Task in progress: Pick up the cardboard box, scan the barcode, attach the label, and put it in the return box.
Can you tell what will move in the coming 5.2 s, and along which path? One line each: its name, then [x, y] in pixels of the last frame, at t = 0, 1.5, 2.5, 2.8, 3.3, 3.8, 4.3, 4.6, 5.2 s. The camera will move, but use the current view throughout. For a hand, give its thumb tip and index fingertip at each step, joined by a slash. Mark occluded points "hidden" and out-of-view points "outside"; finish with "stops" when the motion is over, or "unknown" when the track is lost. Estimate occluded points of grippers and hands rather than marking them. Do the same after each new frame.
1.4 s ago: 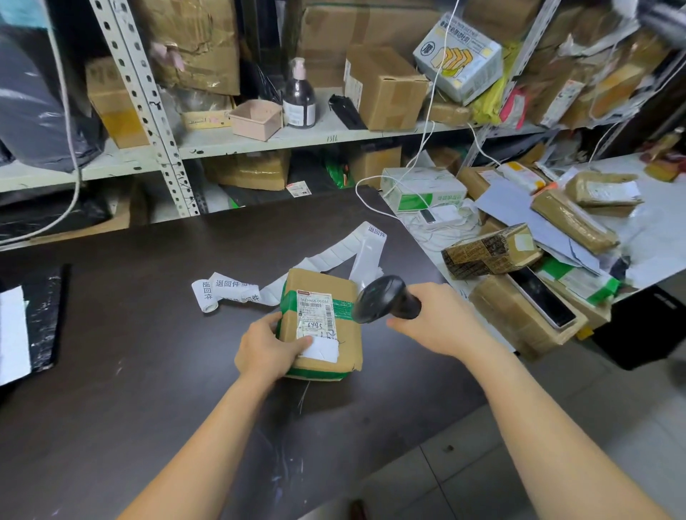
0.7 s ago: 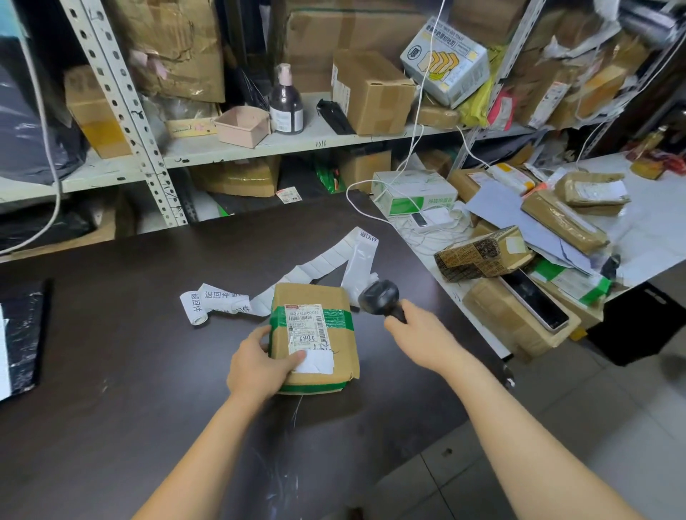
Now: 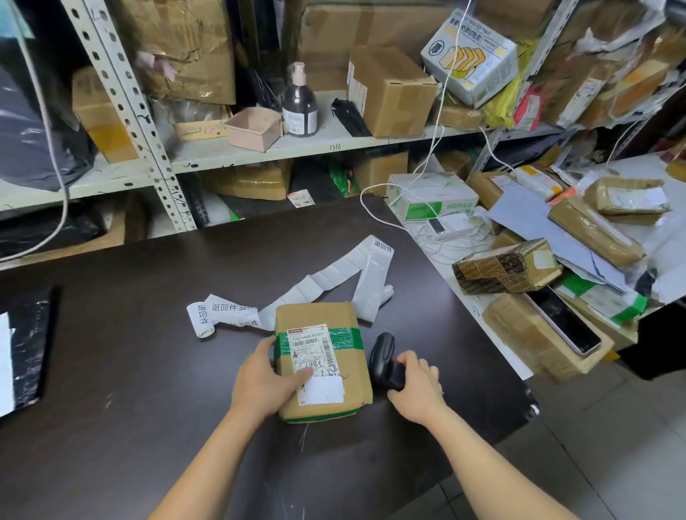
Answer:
cardboard box with green tape: [322, 360] [334, 370] [334, 370] [334, 370] [334, 370] [334, 370] [329, 359] [321, 358] outside
black barcode scanner: [390, 369] [400, 382] stops
strip of white labels: [322, 281] [337, 291] [326, 282] stops
white return label sticker: hidden [355, 304] [324, 297] [371, 298] [353, 315] [331, 317] [329, 317] [330, 317] [156, 488]
left hand: [310, 369]/[277, 335] [359, 308]/[360, 294] [333, 274]/[341, 286] [369, 304]/[359, 311] [334, 307]/[320, 291] [313, 315]/[324, 315] [310, 311]/[301, 304] [294, 333]/[280, 335] outside
right hand: [389, 391]/[395, 359] [366, 316]/[366, 336] [421, 296]/[429, 284] [373, 288]/[377, 284] [364, 309]/[370, 294] [346, 312]/[342, 311] [358, 311]/[346, 312] [347, 330]/[346, 332] [194, 482]/[180, 469]

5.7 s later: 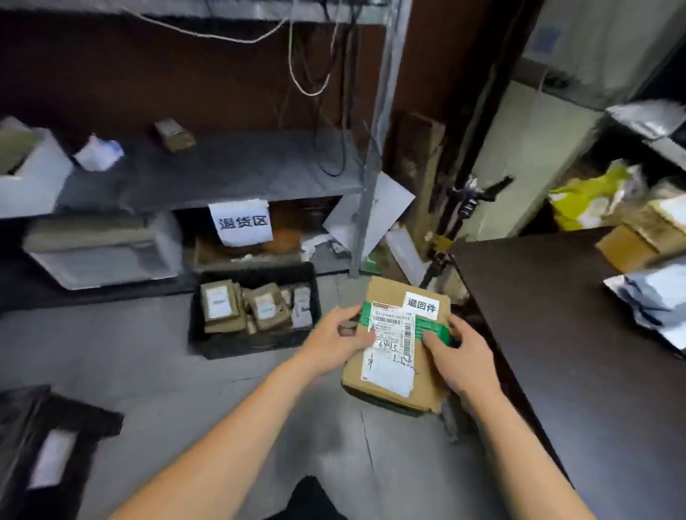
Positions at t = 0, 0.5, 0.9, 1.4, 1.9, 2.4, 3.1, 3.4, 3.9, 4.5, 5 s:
cardboard box with green tape: [400, 344] [296, 303] [298, 279] [297, 285] [293, 294] [295, 296] [300, 294] [300, 294] [300, 294] hidden hidden
white return label sticker: [421, 306] [302, 277] [298, 261] [296, 271] [295, 280] [296, 283] [287, 237] hidden hidden hidden hidden
left hand: [375, 335]/[371, 304] [279, 309]/[268, 278] [284, 290]/[275, 275] [290, 295]/[284, 283] [285, 300]/[282, 289] [284, 300]/[279, 290] [279, 240]/[274, 229] [305, 234]/[306, 216] [469, 291]/[476, 266] [645, 235]/[628, 217] [681, 208]/[677, 203]
right hand: [424, 329]/[442, 310] [313, 298]/[324, 280] [307, 276]/[311, 260] [305, 280]/[305, 268] [301, 292]/[305, 282] [300, 290]/[304, 286] [316, 239]/[323, 226] [347, 239]/[362, 227] [531, 320]/[559, 305] outside outside

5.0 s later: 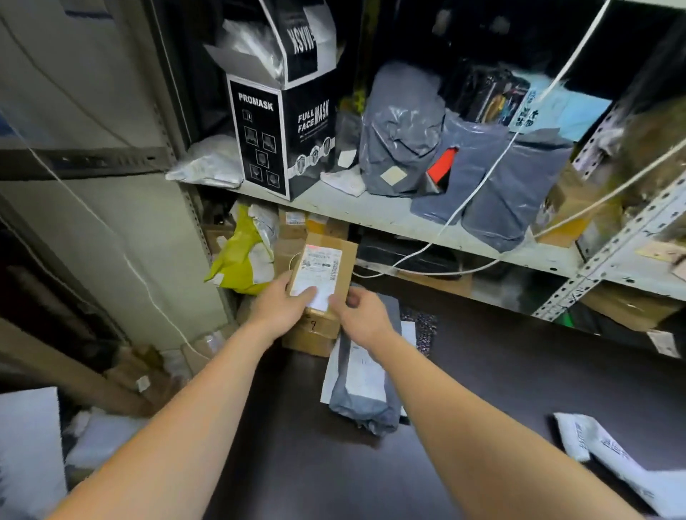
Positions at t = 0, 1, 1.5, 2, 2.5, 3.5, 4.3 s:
small brown cardboard box: [322, 276] outside outside outside outside outside outside
left hand: [313, 287]/[307, 275] outside outside outside outside outside outside
right hand: [330, 296]/[334, 293] outside outside outside outside outside outside

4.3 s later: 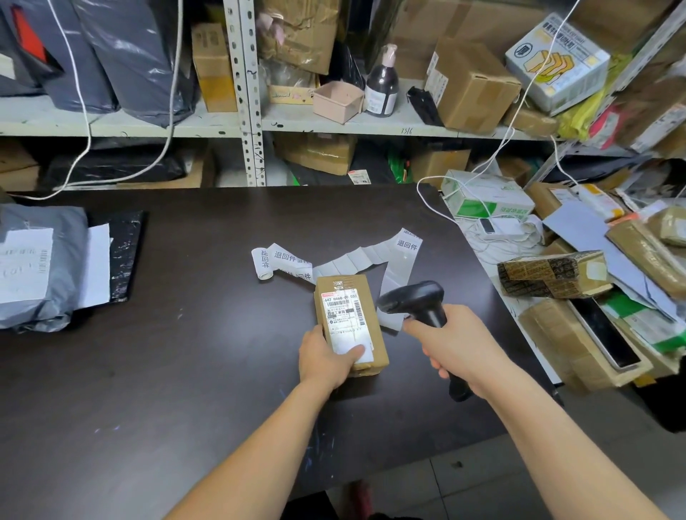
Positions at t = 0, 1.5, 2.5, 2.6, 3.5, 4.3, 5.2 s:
black barcode scanner: [431, 322] [531, 287] [500, 303] [494, 311] [498, 304] stops
small brown cardboard box: [350, 324] [350, 323] [369, 318] [370, 317] [372, 314] [392, 317] [392, 317]
white return label sticker: hidden hidden hidden hidden [415, 240] [416, 262] [397, 274]
left hand: [362, 348]/[336, 331] [352, 347]/[342, 322] [384, 322]/[353, 303] [385, 321]/[352, 297] [368, 304]/[350, 286] [420, 281]/[416, 277] [388, 280]/[387, 281]
right hand: [408, 321]/[422, 336] [478, 305]/[495, 308] [464, 323]/[471, 316] [459, 331]/[469, 323] [416, 263]/[413, 264] [423, 280]/[419, 293] [403, 262]/[409, 254]

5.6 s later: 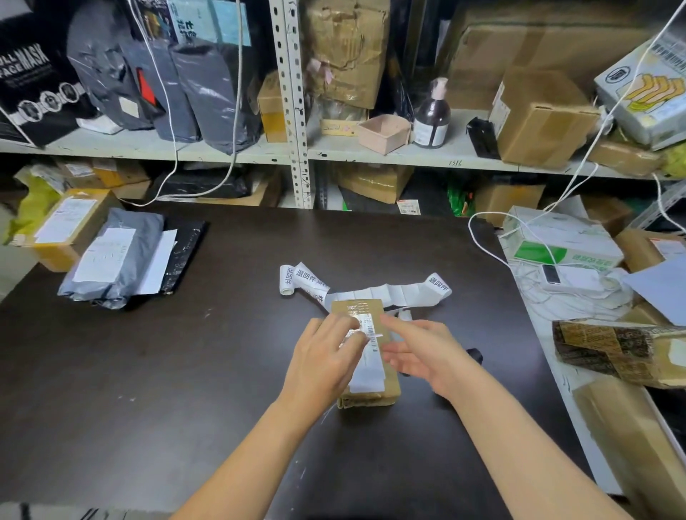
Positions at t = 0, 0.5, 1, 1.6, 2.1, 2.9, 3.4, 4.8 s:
small brown cardboard box: [366, 357] [366, 357] [366, 357] [363, 347] [234, 408] hidden outside outside
white return label sticker: [370, 337] [364, 340] [359, 357] [360, 358] [249, 404] outside outside hidden
left hand: [349, 337]/[353, 341] [352, 328]/[339, 311] [342, 351]/[351, 351] [350, 361]/[346, 344] [234, 416]/[231, 385] outside outside outside
right hand: [377, 318]/[392, 324] [375, 333]/[387, 323] [369, 352]/[366, 355] [378, 353]/[376, 350] [272, 392]/[270, 377] outside outside outside

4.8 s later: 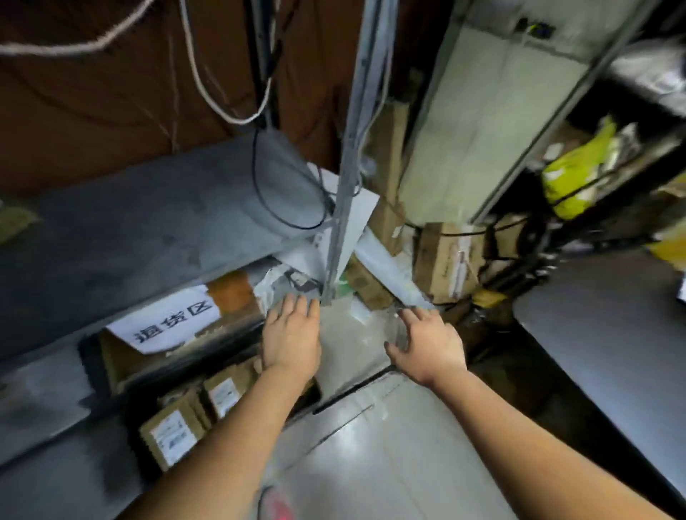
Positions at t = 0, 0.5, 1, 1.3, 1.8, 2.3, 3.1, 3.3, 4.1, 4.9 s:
left hand: [314, 335]/[314, 294] outside outside outside outside outside outside outside outside outside
right hand: [384, 340]/[397, 311] outside outside outside outside outside outside outside outside outside

